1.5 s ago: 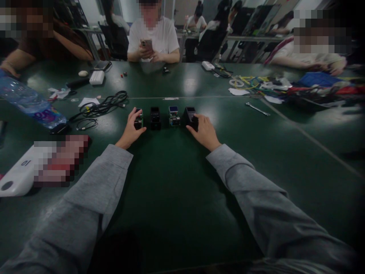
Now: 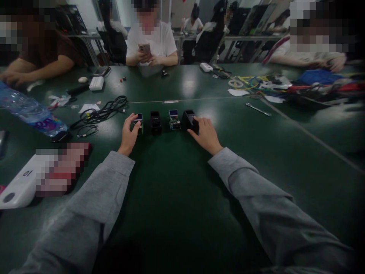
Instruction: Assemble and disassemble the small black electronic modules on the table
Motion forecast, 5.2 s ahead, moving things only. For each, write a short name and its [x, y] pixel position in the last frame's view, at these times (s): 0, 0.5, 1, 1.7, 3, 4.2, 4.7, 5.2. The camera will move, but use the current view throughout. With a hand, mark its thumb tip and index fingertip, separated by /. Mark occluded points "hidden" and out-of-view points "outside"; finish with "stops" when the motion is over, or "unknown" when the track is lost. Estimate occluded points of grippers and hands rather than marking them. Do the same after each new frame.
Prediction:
left hand: [140, 122]/[139, 116] [126, 111]/[126, 108] [126, 108]/[128, 107] [132, 106]/[134, 104] [133, 104]/[136, 102] [135, 121]/[134, 114] unknown
right hand: [190, 129]/[194, 118] [190, 129]/[195, 118] [190, 129]/[194, 117] [188, 129]/[195, 116] [188, 133]/[199, 119] [200, 120]/[198, 119] [197, 122]/[197, 118] [195, 125]/[200, 115]

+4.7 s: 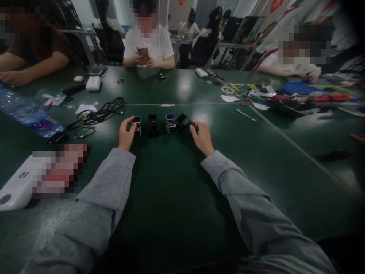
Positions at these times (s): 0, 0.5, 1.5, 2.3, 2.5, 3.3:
black plastic module casing: [185, 123] [189, 124] [320, 192] stops
right hand: [191, 126]/[192, 122] [190, 129]/[194, 119] [305, 153]/[295, 116] [170, 133]/[171, 128] [173, 131]/[175, 124] [177, 127]/[179, 121]

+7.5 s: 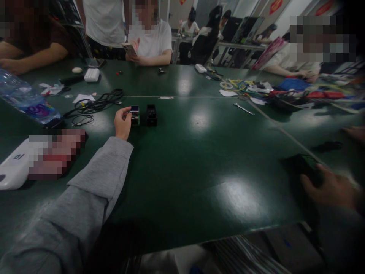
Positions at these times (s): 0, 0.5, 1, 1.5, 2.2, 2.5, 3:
black plastic module casing: [302, 172] [193, 124] [172, 119] stops
green circuit board with display: [309, 165] [196, 119] [174, 115] stops
left hand: [129, 114]/[130, 108] [130, 114]/[131, 109] [131, 111]/[132, 109] [132, 112]/[133, 109] [133, 114]/[133, 110] [133, 116]/[133, 110] [137, 116]/[137, 111]
right hand: [295, 170]/[316, 162] [194, 129]/[197, 118] [175, 126]/[175, 114] stops

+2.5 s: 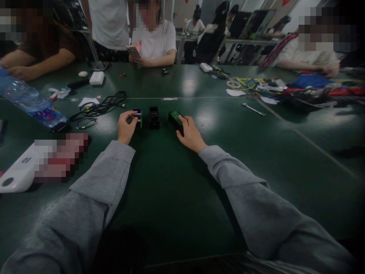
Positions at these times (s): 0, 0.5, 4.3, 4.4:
left hand: [136, 119]/[136, 113] [139, 119]/[139, 114] [156, 130]/[160, 121] [156, 130]/[160, 121]

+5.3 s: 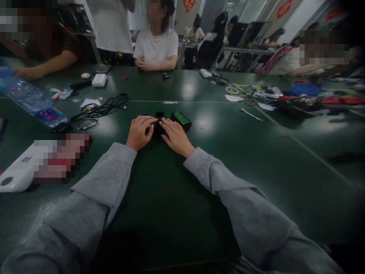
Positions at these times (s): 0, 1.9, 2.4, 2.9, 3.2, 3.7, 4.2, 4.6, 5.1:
green circuit board with display: [147, 121] [147, 121] [147, 121] [147, 121] [147, 121] [148, 124] [151, 127] stops
right hand: [164, 134]/[161, 122] [164, 132]/[164, 127] [164, 132]/[164, 127] [163, 133]/[164, 126] [163, 134]/[162, 124] [163, 135]/[160, 121] [163, 134]/[162, 125] [171, 126]/[167, 120] [167, 129]/[169, 121]

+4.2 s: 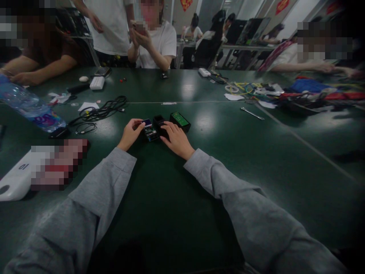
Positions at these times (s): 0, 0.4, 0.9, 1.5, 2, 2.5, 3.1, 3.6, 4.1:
black plastic module casing: [160, 124] [163, 127] [164, 125] [164, 127] [237, 177] [316, 183] stops
green circuit board with display: [149, 130] [150, 131] [150, 130] [150, 131] [152, 134] [161, 141] [163, 141] [168, 141] [171, 142]
left hand: [144, 124]/[142, 122] [144, 124]/[142, 122] [144, 124]/[143, 122] [145, 124]/[143, 122] [148, 127]/[146, 124] [158, 135]/[155, 131] [156, 129]/[160, 130] [161, 149]/[165, 131] [162, 148]/[165, 135]
right hand: [162, 137]/[161, 128] [169, 128]/[165, 122] [166, 131]/[167, 123] [165, 134]/[169, 123] [244, 189]/[248, 169] unknown

